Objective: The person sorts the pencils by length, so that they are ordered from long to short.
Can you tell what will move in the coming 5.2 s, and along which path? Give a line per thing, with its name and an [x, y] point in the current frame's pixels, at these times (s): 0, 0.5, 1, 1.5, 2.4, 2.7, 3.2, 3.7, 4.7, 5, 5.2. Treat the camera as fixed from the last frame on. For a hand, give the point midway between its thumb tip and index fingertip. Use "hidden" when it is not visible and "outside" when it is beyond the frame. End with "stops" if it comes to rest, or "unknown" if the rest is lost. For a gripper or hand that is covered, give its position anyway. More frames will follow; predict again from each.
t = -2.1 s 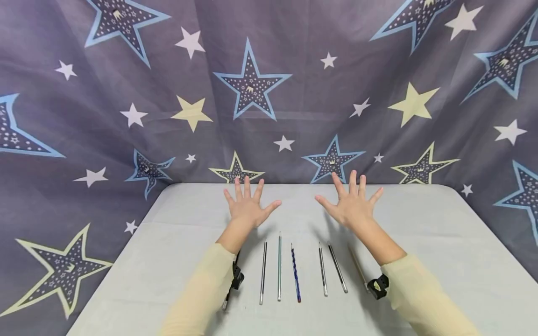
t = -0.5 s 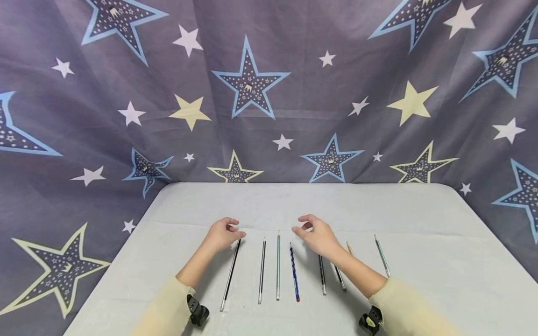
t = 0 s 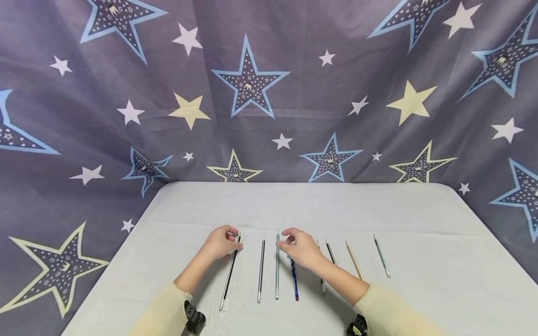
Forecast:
black striped pencil: [230, 272] [230, 272] [230, 272] [230, 272] [238, 262] [247, 258] [261, 253] [274, 250] [280, 246] stops
long teal pencil: [277, 265] [277, 265] [277, 265] [277, 265] [282, 262] [282, 255] [291, 247] [305, 248] [303, 244] stops
left hand: [235, 239] [235, 241] [235, 242] [234, 243] [239, 230] [247, 227] [260, 222] [274, 218] [278, 214] stops
right hand: [274, 238] [269, 242] [268, 245] [269, 250] [273, 246] [273, 242] [283, 235] [296, 234] stops

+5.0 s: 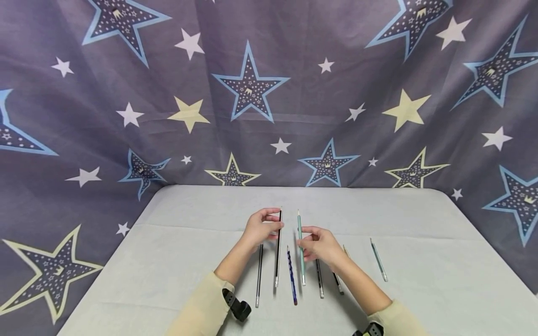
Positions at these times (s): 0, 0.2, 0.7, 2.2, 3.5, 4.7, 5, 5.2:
black striped pencil: [278, 248] [278, 248] [275, 240] [239, 223] [231, 233] stops
long teal pencil: [301, 247] [301, 247] [301, 247] [304, 250] [296, 243] [255, 230] [252, 228] [249, 229]
left hand: [276, 217] [276, 216] [272, 209] [239, 197] [232, 213] stops
right hand: [293, 235] [293, 234] [291, 235] [295, 236] [287, 230] [250, 216] [247, 215] [244, 215]

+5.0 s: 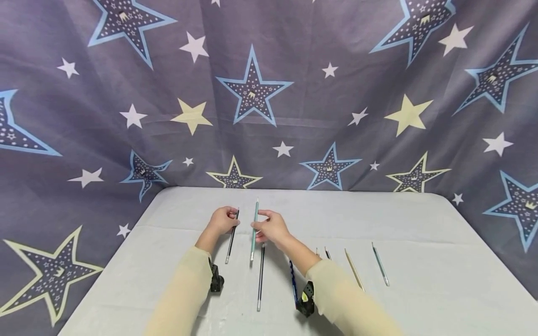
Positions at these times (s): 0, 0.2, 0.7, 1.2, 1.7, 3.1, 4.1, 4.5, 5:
long teal pencil: [254, 231] [251, 232] [243, 235] [244, 238] [244, 237] [243, 238] [246, 233] stops
left hand: [232, 217] [233, 217] [232, 216] [233, 216] [232, 216] [232, 216] [243, 213] [250, 220] [257, 233]
right hand: [249, 217] [246, 218] [238, 222] [240, 224] [240, 225] [238, 227] [255, 226] [265, 231] [277, 239]

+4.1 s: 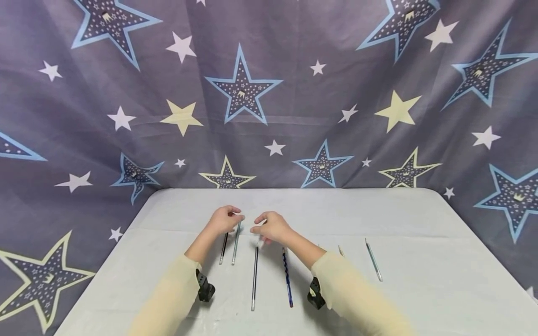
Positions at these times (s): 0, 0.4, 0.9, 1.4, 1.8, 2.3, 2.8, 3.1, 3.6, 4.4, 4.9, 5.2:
dark navy striped pencil: [255, 276] [255, 276] [255, 276] [255, 276] [255, 277] [255, 277] [251, 276] [249, 276] [247, 276] [261, 266] stops
blue patterned pencil: [287, 277] [287, 277] [287, 277] [287, 277] [288, 278] [288, 277] [290, 277] [291, 276] [293, 275] [292, 265] [299, 258] [300, 259]
left hand: [236, 213] [243, 220] [250, 233] [254, 246] [255, 252] [256, 255] [254, 253] [252, 252] [251, 252] [260, 240] stops
right hand: [248, 226] [258, 230] [270, 238] [279, 251] [279, 257] [277, 261] [278, 262] [279, 262] [281, 263] [283, 253] [291, 247] [293, 246]

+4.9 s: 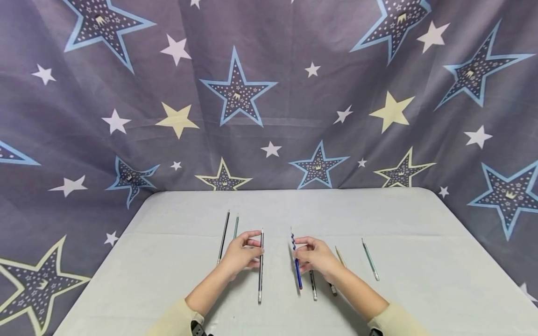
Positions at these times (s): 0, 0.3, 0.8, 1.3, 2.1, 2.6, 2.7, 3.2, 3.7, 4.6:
dark navy striped pencil: [261, 265] [262, 265] [260, 265] [257, 262] [249, 252] [248, 245] [248, 244] [248, 238] [250, 239] [253, 241]
left hand: [257, 240] [258, 240] [257, 240] [254, 238] [247, 229] [246, 223] [246, 223] [245, 219] [247, 221] [251, 226]

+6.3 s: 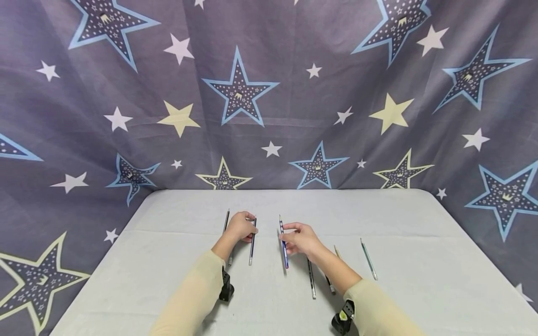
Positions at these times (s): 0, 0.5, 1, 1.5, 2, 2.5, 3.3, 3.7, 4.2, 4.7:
blue patterned pencil: [283, 242] [280, 240] [273, 238] [267, 239] stops
left hand: [251, 225] [251, 224] [251, 224] [251, 225] [251, 225] [251, 224] [251, 224] [251, 224] [252, 222] [260, 218]
right hand: [275, 232] [271, 230] [266, 229] [259, 230] [259, 230] [259, 232] [259, 231] [259, 232] [260, 231] [269, 227]

